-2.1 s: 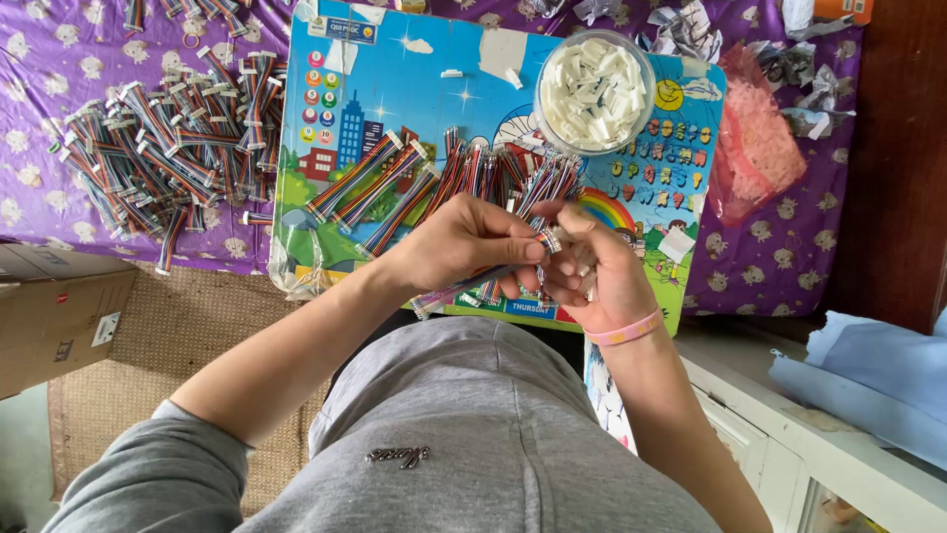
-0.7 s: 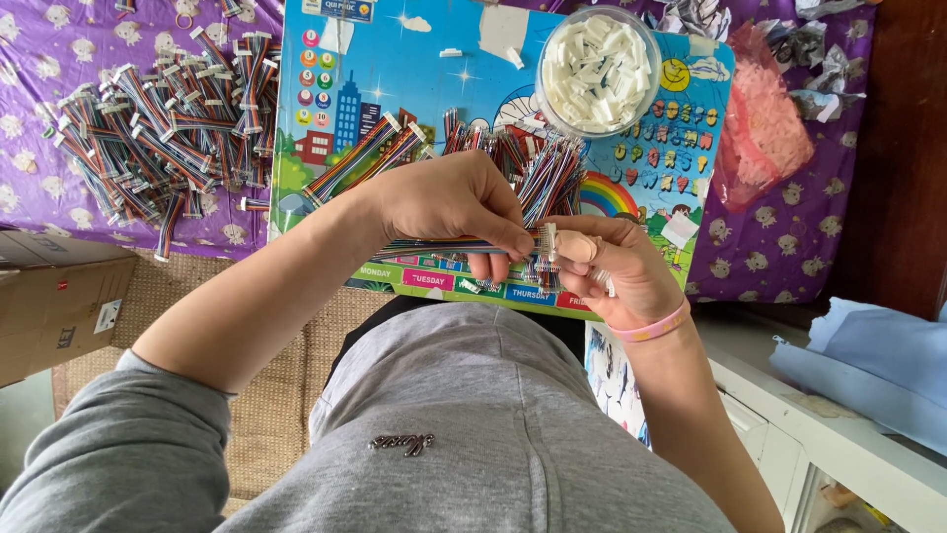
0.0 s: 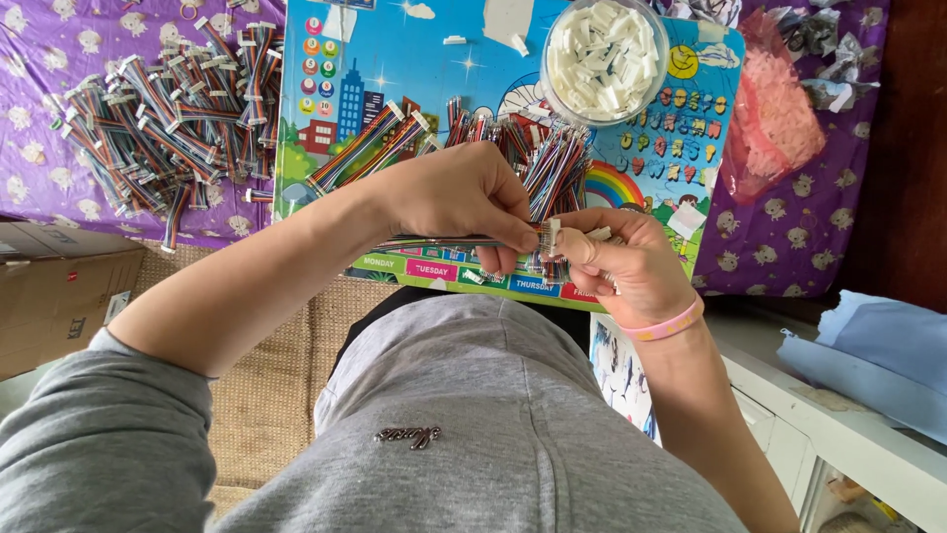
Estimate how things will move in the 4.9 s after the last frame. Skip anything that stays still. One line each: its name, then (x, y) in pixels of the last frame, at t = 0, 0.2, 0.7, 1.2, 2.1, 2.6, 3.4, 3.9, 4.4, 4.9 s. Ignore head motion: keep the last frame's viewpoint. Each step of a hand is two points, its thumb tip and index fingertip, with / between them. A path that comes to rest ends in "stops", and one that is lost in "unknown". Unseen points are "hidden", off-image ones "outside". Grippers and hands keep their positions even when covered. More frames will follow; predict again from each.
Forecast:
multicolored wire bundle: (456, 241) (458, 242) (442, 256) (449, 258) (452, 231) (408, 165) (382, 157) stops
white plastic connector: (553, 237) (549, 243) (537, 234) (531, 245) (526, 228) (459, 137) (425, 118) stops
multicolored wire bundle: hidden hidden hidden hidden hidden hidden (566, 184) (581, 142) (545, 146) (522, 213)
left hand: (530, 248)/(537, 253) (530, 255)/(537, 258) (527, 247)/(527, 264) (521, 252)/(511, 280) (508, 224)/(495, 244) (455, 154)/(450, 171) (557, 202)/(540, 229) (579, 229)/(573, 255) (571, 180)/(574, 204) (586, 151)/(582, 178)
right hand: (554, 242)/(547, 227) (551, 246)/(546, 229) (538, 242)/(539, 232) (528, 250)/(533, 242) (529, 233)/(530, 224) (596, 183)/(576, 196) (569, 232)/(556, 238) (558, 242)/(556, 256) (542, 243)/(555, 271) (591, 214)/(587, 253)

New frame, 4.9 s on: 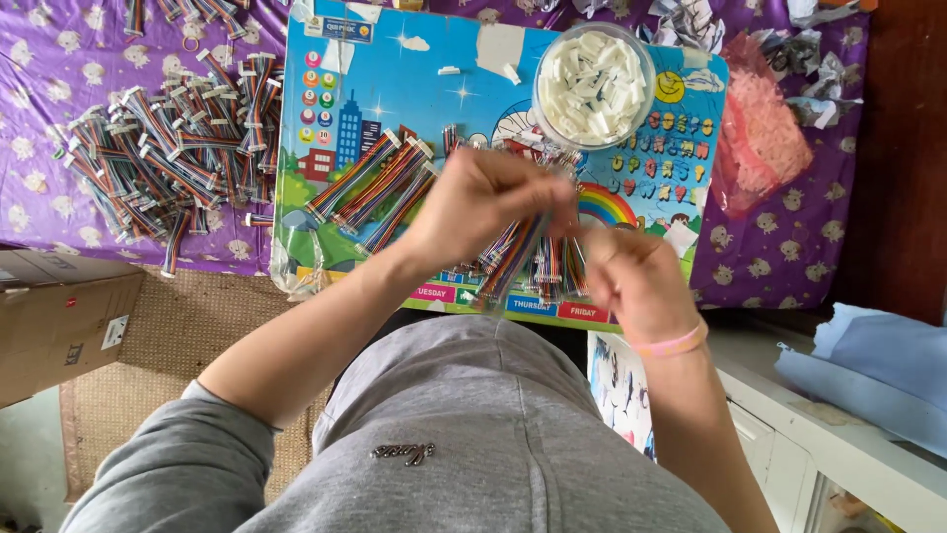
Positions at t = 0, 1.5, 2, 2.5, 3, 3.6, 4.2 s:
multicolored wire bundle: (518, 244) (483, 287) (487, 297) (469, 288) (452, 279) (448, 277) (445, 285)
white plastic connector: hidden (561, 246) (565, 279) (559, 268) (545, 275) (548, 273) (543, 264)
left hand: (577, 186)/(575, 210) (547, 267)/(545, 278) (544, 300)/(551, 300) (534, 288)/(545, 284) (521, 292)/(523, 291) (523, 287)/(524, 295) (523, 279)/(522, 292)
right hand: (585, 241)/(582, 278) (569, 229)/(555, 222) (556, 273)/(540, 262) (548, 273)/(531, 254) (559, 281)/(541, 258) (556, 283)/(543, 257) (543, 271)/(541, 254)

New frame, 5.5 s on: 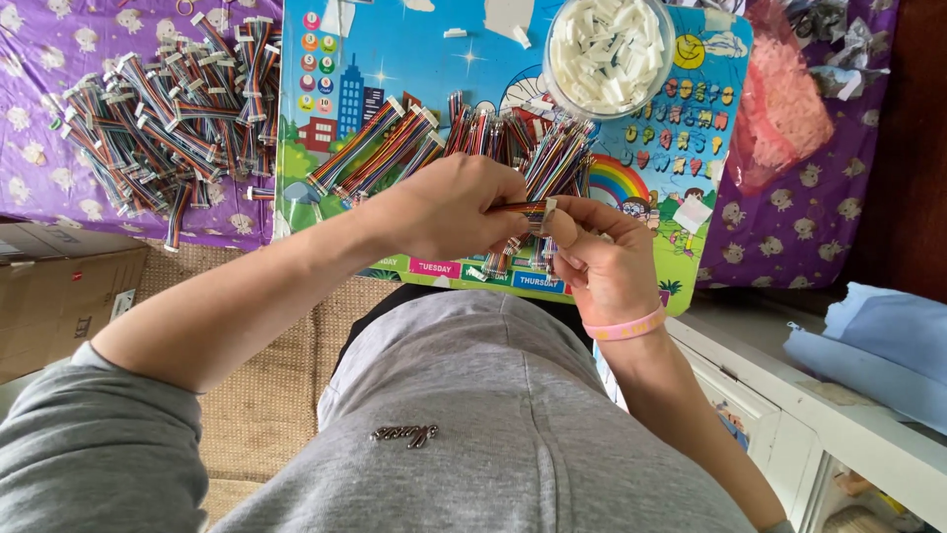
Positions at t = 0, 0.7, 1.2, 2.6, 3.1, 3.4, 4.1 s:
multicolored wire bundle: (473, 212) (454, 177) (458, 179) (366, 169) (355, 161) stops
white plastic connector: (549, 212) (555, 207) (556, 207) hidden (387, 111) stops
multicolored wire bundle: hidden hidden hidden hidden (555, 181) (571, 172) (542, 163)
left hand: (528, 215)/(508, 238) (529, 219)/(520, 205) (534, 211)/(513, 221) (428, 149)/(412, 130) (520, 201)/(512, 210) (542, 228)/(549, 198) (562, 195)/(563, 213)
right hand: (545, 219)/(546, 208) (561, 208)/(552, 197) (561, 214)/(551, 204) (658, 176)/(620, 187) (546, 218)/(533, 243) (553, 236)/(548, 251) (542, 269)/(558, 290)

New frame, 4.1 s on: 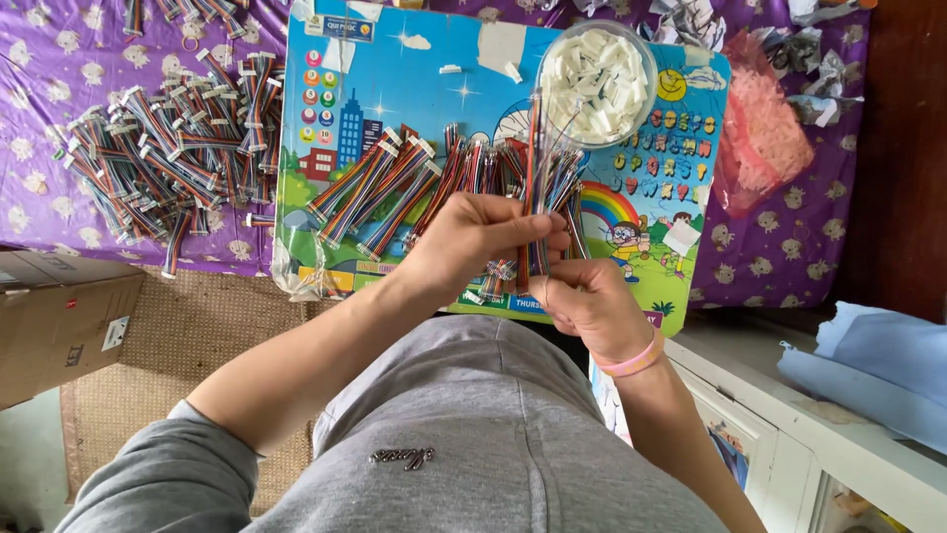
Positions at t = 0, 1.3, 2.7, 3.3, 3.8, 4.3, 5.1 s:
multicolored wire bundle: (534, 192) (504, 267) (492, 272) (484, 278) stops
left hand: (554, 223)/(555, 240) (562, 229)/(551, 249) (553, 230)/(544, 256) (549, 229)/(539, 260) (549, 232)/(544, 252) (546, 241)/(536, 258) (551, 238)/(536, 259)
right hand: (537, 293)/(553, 313) (557, 188)/(548, 191) (561, 202)/(544, 198) (552, 199)/(536, 201) (557, 196)/(546, 208) (560, 195)/(537, 223) (565, 189)/(529, 222)

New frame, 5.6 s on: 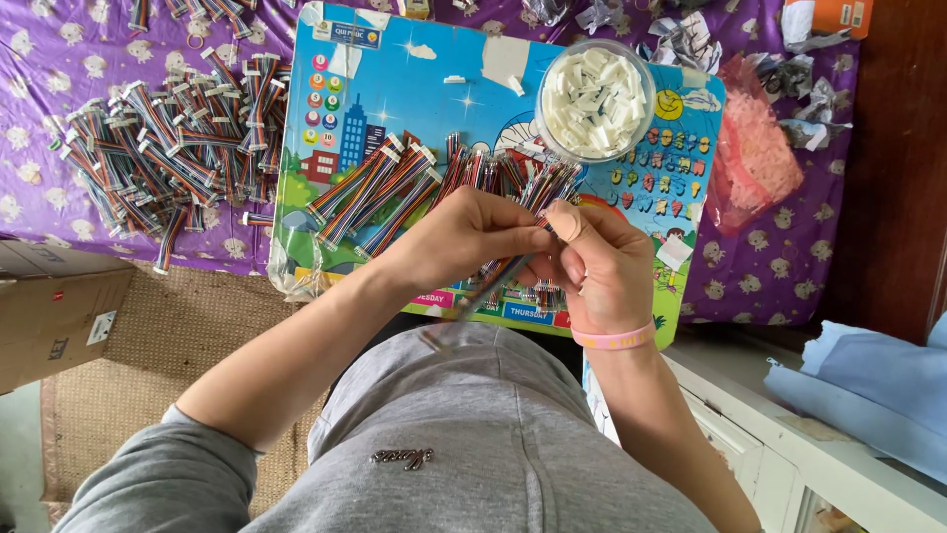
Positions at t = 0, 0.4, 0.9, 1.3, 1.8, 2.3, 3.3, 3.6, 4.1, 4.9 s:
multicolored wire bundle: (485, 289) (465, 271) (464, 284) (455, 276) (450, 272) (450, 269) (444, 283) (445, 286) (450, 268) (464, 263)
white plastic connector: hidden hidden (536, 243) (538, 257) (542, 263) (541, 262) (536, 280) (540, 269) (532, 263) (533, 256)
left hand: (556, 244)/(555, 269) (536, 231)/(533, 246) (525, 265)/(528, 272) (522, 279)/(525, 280) (524, 282)/(526, 282) (522, 277)/(531, 279) (520, 290)/(525, 295) (529, 276)/(527, 298) (525, 268)/(523, 292) (522, 231)/(493, 253)
right hand: (553, 207)/(547, 219) (570, 195)/(534, 211) (542, 264)/(526, 238) (549, 267)/(533, 246) (553, 271)/(539, 246) (553, 272)/(540, 252) (539, 288)/(536, 271) (542, 276)/(540, 262) (533, 267)/(533, 258) (533, 260)/(537, 253)

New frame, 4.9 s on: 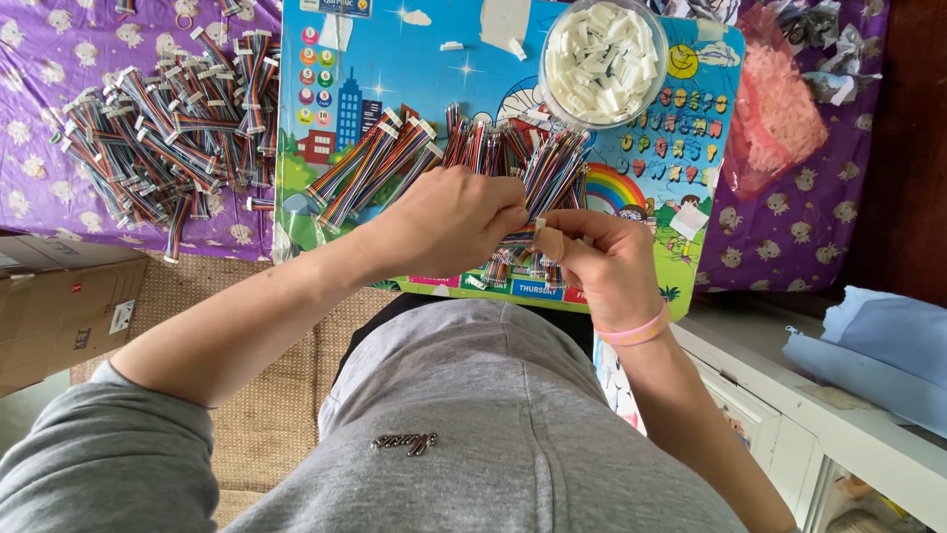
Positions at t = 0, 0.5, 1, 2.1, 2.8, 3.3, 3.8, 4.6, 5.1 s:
multicolored wire bundle: (466, 241) (466, 239) (468, 243) (476, 225) (456, 240) (372, 162) (376, 175) stops
white plastic connector: (539, 231) (531, 229) (542, 233) (547, 224) (524, 241) (424, 127) stops
multicolored wire bundle: hidden hidden hidden hidden hidden hidden (548, 209) (564, 155) (537, 165)
left hand: (525, 205)/(495, 229) (524, 216)/(497, 231) (534, 215)/(513, 231) (520, 222)/(504, 244) (503, 233)/(491, 248) (421, 139)/(427, 152) (526, 250)/(505, 252) (558, 233)/(527, 246) (559, 189)/(570, 202)
right hand: (538, 235)/(542, 228) (532, 234)/(532, 229) (536, 238)/(538, 229) (542, 225)/(542, 218) (526, 242)/(522, 233) (601, 187)/(587, 198) (555, 244)/(565, 280) (552, 249)/(553, 266) (548, 253)/(552, 269)

